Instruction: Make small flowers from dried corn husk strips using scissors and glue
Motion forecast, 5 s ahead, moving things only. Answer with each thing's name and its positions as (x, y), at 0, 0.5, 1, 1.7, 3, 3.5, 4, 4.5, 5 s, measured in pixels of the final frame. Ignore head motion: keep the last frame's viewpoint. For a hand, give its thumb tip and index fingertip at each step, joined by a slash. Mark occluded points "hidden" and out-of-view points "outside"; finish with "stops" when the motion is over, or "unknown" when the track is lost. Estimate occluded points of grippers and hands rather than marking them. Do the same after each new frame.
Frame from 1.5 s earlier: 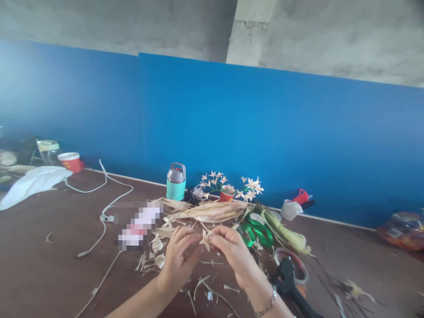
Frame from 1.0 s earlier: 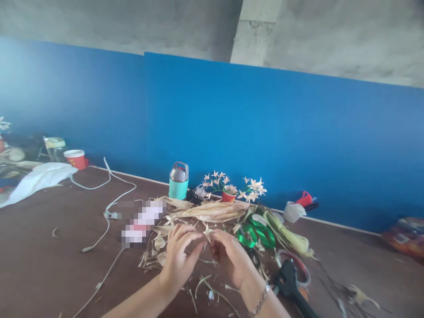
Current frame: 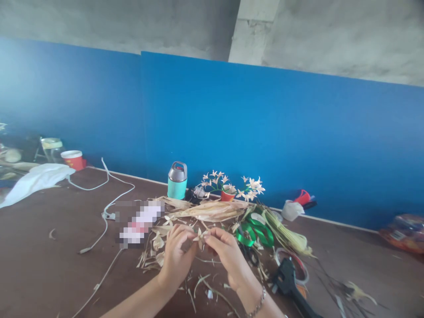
left hand: (195, 239)/(197, 245) (195, 239)/(197, 246) (197, 238)/(197, 242) (204, 246)/(205, 252) (193, 242)/(196, 250) (193, 233)/(191, 243) (198, 235)/(198, 237) (200, 236)/(200, 240) (202, 237)/(204, 242)
right hand: (205, 236)/(205, 243) (204, 237)/(206, 244) (204, 241)/(205, 245) (209, 236)/(207, 238) (202, 247)/(201, 251) (204, 236)/(208, 248) (204, 247)/(204, 250) (203, 240)/(200, 237) (204, 238)/(204, 236)

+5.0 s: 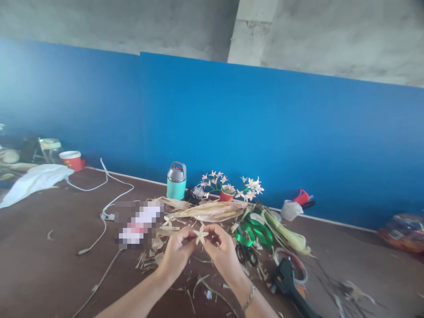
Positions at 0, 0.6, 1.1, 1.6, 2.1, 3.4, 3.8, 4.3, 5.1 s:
small star-shaped corn husk flower: (201, 235) (204, 234) (203, 236) (205, 236) (208, 230) (201, 241) (201, 241) (199, 240) (197, 235)
left hand: (201, 238)/(203, 242) (195, 239)/(201, 234) (201, 237)/(197, 243) (202, 238)/(195, 245) (200, 236)/(200, 232) (206, 245)/(199, 247) (206, 245)/(198, 248) (204, 243)/(196, 247) (198, 238)/(194, 243)
right hand: (203, 238)/(203, 236) (208, 236)/(204, 237) (202, 239)/(205, 244) (205, 242)/(207, 242) (208, 235)/(210, 238) (202, 246)/(203, 233) (202, 248)/(203, 233) (203, 243)/(204, 233) (202, 240)/(205, 247)

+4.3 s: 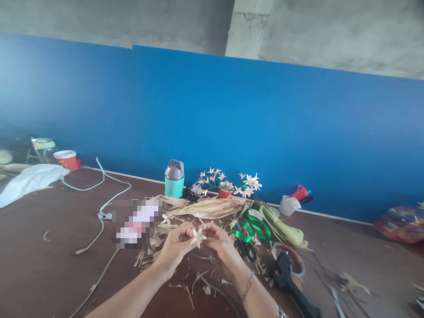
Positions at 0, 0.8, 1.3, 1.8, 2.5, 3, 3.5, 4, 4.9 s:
small star-shaped corn husk flower: (197, 238) (195, 232) (198, 236) (199, 241) (196, 234) (197, 232) (192, 231) (193, 231) (204, 227)
left hand: (202, 240)/(194, 244) (197, 235)/(193, 240) (201, 238)/(196, 243) (205, 246)/(196, 248) (194, 237)/(192, 240) (194, 236)/(193, 242) (197, 232)/(190, 237) (197, 234)/(191, 240) (197, 233)/(199, 232)
right hand: (201, 240)/(202, 231) (200, 237)/(203, 245) (204, 232)/(205, 238) (203, 234)/(203, 237) (203, 242)/(198, 240) (203, 241)/(198, 243) (208, 233)/(205, 234) (206, 229)/(204, 233) (207, 232)/(208, 234)

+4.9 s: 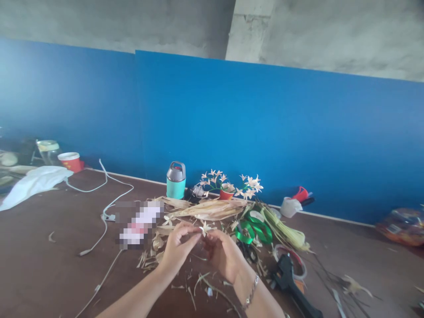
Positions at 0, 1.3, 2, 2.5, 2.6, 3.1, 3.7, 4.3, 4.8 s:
fan-shaped piece of dried corn husk: hidden hidden hidden hidden hidden hidden (181, 220) (202, 234) (201, 237)
left hand: (199, 235)/(201, 233) (207, 249)/(202, 265) (209, 257)/(200, 278) (211, 262)/(204, 279) (212, 264)/(205, 281) (211, 268)/(213, 280) (190, 250)/(196, 251) (202, 235)/(201, 232) (199, 234)/(200, 235)
right hand: (208, 233)/(209, 236) (204, 228)/(204, 232) (216, 228)/(216, 235) (264, 225)/(263, 231) (262, 228)/(259, 232) (225, 241)/(218, 238) (189, 238)/(189, 229) (213, 242)/(215, 234) (216, 258)/(206, 249)

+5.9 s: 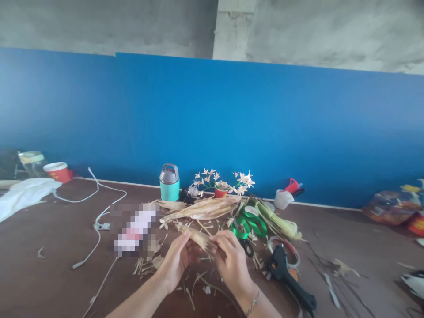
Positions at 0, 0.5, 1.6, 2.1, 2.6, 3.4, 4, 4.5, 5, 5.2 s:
fan-shaped piece of dried corn husk: (199, 239) (199, 241) (190, 236) (196, 242) (193, 242) (189, 224) (190, 231) stops
black-handled scissors: (246, 247) (246, 247) (236, 242) (241, 242) (264, 261) (228, 264) (214, 260) (215, 258) stops
left hand: (192, 232)/(198, 240) (202, 241)/(204, 238) (191, 232)/(188, 236) (200, 240)/(197, 242) (197, 237)/(196, 237) (192, 219)/(185, 226) (196, 226)/(193, 225) stops
right hand: (220, 249)/(210, 244) (210, 241)/(211, 244) (244, 243)/(243, 238) (253, 242)/(246, 230) (263, 265)/(264, 265) (224, 277)/(219, 266) (212, 269)/(208, 262) (212, 268)/(211, 262) stops

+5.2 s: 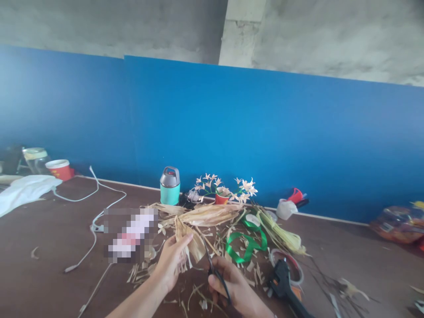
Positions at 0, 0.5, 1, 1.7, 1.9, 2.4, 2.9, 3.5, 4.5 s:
right hand: (211, 279)/(210, 272) (211, 278)/(211, 271) (211, 277)/(210, 272) (211, 279)/(210, 272) (211, 281)/(211, 273) (210, 285)/(210, 275) (210, 287)/(211, 280) (210, 288)/(212, 282) (209, 293)/(209, 283)

